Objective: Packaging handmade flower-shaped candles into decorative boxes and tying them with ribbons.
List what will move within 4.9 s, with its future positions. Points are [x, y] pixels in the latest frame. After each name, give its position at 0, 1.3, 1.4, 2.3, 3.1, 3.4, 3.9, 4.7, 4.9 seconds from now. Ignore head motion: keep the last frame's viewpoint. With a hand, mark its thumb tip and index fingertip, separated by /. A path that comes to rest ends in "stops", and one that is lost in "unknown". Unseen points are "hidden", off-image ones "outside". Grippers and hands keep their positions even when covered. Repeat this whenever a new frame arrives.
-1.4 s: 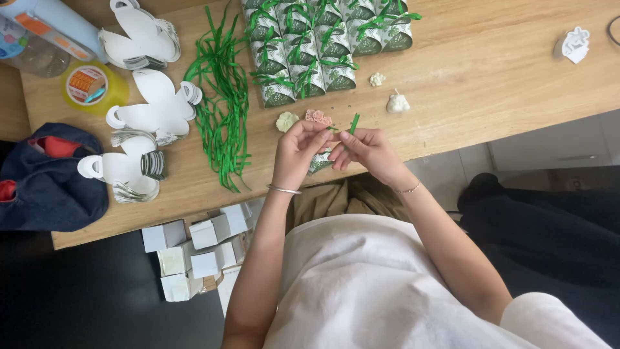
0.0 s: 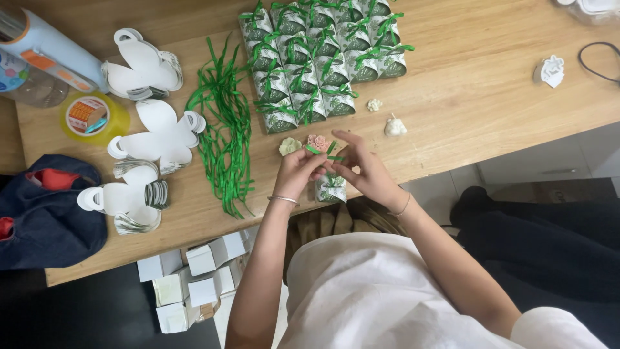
green and white gift box: [331, 188] [331, 188] [331, 188] [330, 173] [328, 176] [331, 181] stops
green ribbon: [329, 155] [331, 167] [331, 175] [332, 172] [333, 172] [338, 173] [335, 175] [338, 173] [337, 168]
left hand: [322, 156]/[324, 157] [307, 159]/[310, 161] [296, 160]/[303, 163] [264, 167]/[264, 172] [322, 182]/[325, 154] [323, 173]/[331, 170] [326, 175]/[326, 172] [328, 171]/[333, 166] [330, 169]/[331, 163]
right hand: [333, 168]/[336, 131] [363, 178]/[360, 176] [376, 187]/[373, 187] [408, 150]/[405, 150] [343, 178]/[342, 159] [335, 179]/[338, 175] [347, 179]/[346, 176] [358, 164]/[354, 166] [351, 164]/[347, 162]

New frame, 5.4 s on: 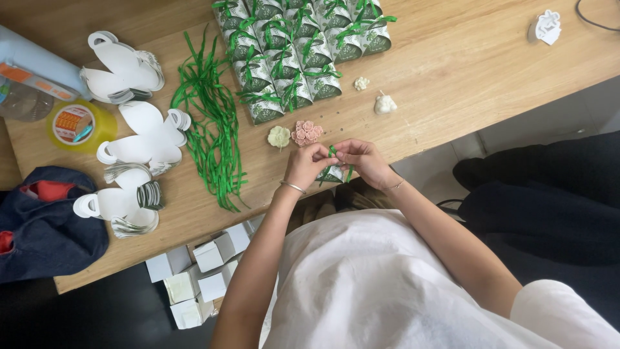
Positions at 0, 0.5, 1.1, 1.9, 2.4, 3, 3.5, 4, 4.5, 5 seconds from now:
green and white gift box: [330, 172] [330, 172] [330, 172] [330, 172] [331, 169] [331, 167] [331, 167] [331, 167] [334, 166] [379, 40]
green ribbon: [332, 154] [332, 157] [341, 161] [339, 160] [338, 160] [331, 157] [334, 154] [331, 152] [330, 130] [368, 11]
left hand: [334, 161]/[329, 156] [335, 161]/[327, 153] [336, 160]/[322, 156] [331, 158]/[326, 157] [328, 155]/[327, 162] [319, 160]/[316, 163] [318, 161]/[309, 163] [318, 167]/[311, 168] [304, 194]/[301, 193] [303, 194]/[301, 192]
right hand: [341, 154]/[335, 148] [337, 160]/[333, 157] [336, 151]/[335, 154] [339, 163]/[337, 139] [343, 166]/[340, 153] [351, 161]/[352, 158] [356, 163]/[356, 161] [359, 164]/[357, 162] [344, 170]/[337, 161] [391, 68]/[394, 63]

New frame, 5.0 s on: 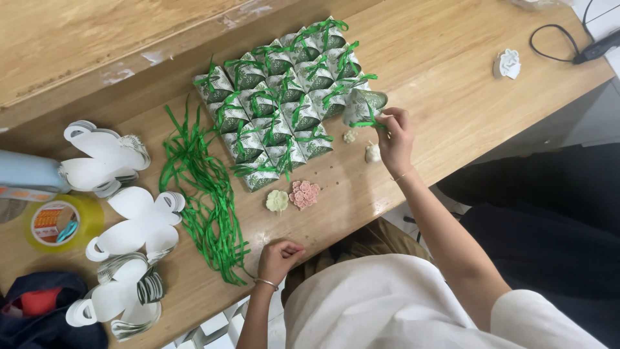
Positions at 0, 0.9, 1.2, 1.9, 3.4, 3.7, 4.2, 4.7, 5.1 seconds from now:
green and white gift box: [363, 107] [322, 102] [321, 98] [359, 94] stops
green ribbon: [368, 121] [319, 90] [323, 89] [351, 84] stops
small printed plastic bag: hidden hidden hidden hidden hidden outside outside outside [348, 130]
left hand: [303, 252]/[301, 250] [301, 254]/[301, 252] [300, 258]/[301, 256] [300, 262]/[295, 260] outside outside outside [442, 60]/[394, 15] [343, 124]/[331, 104]
right hand: [375, 123]/[378, 119] [346, 128]/[347, 123] [343, 129]/[345, 124] [350, 153]/[347, 126] outside outside outside [449, 41]/[442, 40] [393, 122]/[395, 88]

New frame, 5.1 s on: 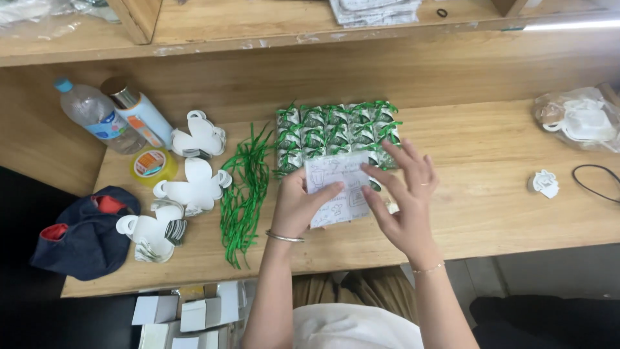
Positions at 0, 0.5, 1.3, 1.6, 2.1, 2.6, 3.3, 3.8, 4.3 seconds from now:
small printed plastic bag: [338, 188] [336, 215] [336, 185] [344, 185] [341, 211] [342, 250] [318, 246] [314, 250] [330, 243]
small white flower candle: [375, 183] [375, 183] [375, 183] [375, 183] [375, 183] [375, 183] [366, 202] [365, 205] [363, 185]
left hand: [340, 186]/[339, 174] [331, 223]/[327, 203] [357, 199]/[353, 194] [367, 206]/[362, 197] [371, 243]/[362, 234] [336, 263]/[334, 214] [328, 268]/[308, 220] [322, 270]/[302, 225] [337, 266]/[320, 217]
right hand: [363, 190]/[363, 168] [353, 196]/[350, 193] [366, 192]/[371, 193] [373, 195]/[383, 198] [351, 218]/[347, 210] [354, 258]/[327, 242] [368, 207]/[379, 204] [360, 216]/[370, 211] [380, 192]/[367, 183]

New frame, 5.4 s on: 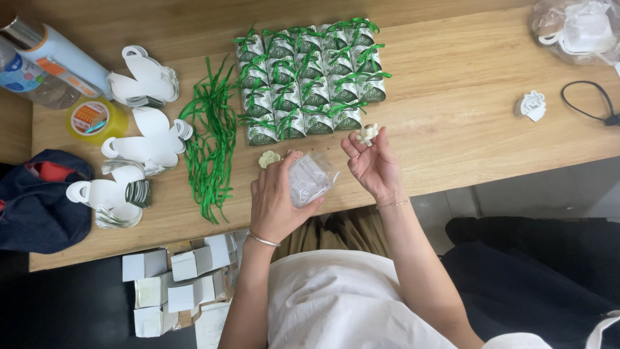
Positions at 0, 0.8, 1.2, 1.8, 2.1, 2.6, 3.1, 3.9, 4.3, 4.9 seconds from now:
small printed plastic bag: [311, 179] [314, 181] [316, 182] [306, 169] [318, 170] [303, 157] [328, 182] [325, 163] [333, 162] [326, 157]
small white flower candle: [365, 135] [327, 161] [320, 169] [312, 166] [310, 167] [289, 164] [302, 166] [322, 168] [330, 172] [330, 173]
left hand: [319, 201]/[294, 151] [322, 206]/[299, 152] [321, 207]/[301, 151] [296, 173]/[301, 166] [320, 176]/[319, 161] [308, 166]/[296, 148] [337, 193]/[314, 134] [311, 160]/[304, 147] [340, 190]/[294, 125] [328, 176]/[323, 154]
right hand: [384, 131]/[367, 128] [335, 171]/[334, 152] [330, 178]/[325, 160] [326, 174]/[323, 161] [328, 174]/[324, 164] [344, 153]/[340, 131] [341, 178]/[338, 151] [350, 155]/[347, 146] [356, 145]/[354, 144] [345, 157]/[355, 117]

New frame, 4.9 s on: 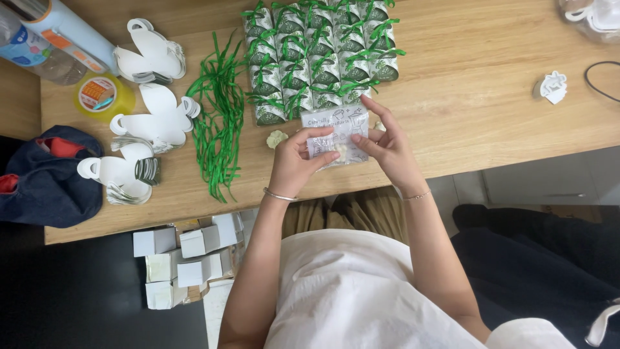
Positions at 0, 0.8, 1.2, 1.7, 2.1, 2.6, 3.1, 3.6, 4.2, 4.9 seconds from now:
small printed plastic bag: [335, 136] [340, 149] [340, 157] [338, 152] [335, 163] [316, 160] [341, 156] [333, 161] [386, 136] [359, 175]
small white flower candle: [339, 152] [341, 159] hidden hidden hidden [319, 159] [342, 158] [333, 164] [385, 139] [360, 176]
flat white petal-shaped box blank: [156, 117] [156, 117] [156, 117] [156, 117] [156, 117] [156, 117] [156, 117] [151, 113] [223, 119] [353, 172]
left hand: [337, 156]/[332, 132] [338, 163]/[334, 142] [342, 164]/[337, 137] [331, 165]/[327, 132] [332, 173]/[324, 158] [320, 167]/[301, 147] [159, 140]/[134, 121] [162, 133]/[158, 133] [253, 158]/[247, 149] [365, 213]/[363, 201]
right hand: [355, 137]/[367, 94] [360, 133]/[360, 119] [354, 141]/[353, 134] [348, 146]/[340, 139] [350, 147]/[343, 145] [332, 163]/[327, 150] [354, 157]/[350, 148] [343, 161]/[340, 153] [396, 141]/[395, 132] [366, 173]/[365, 168]

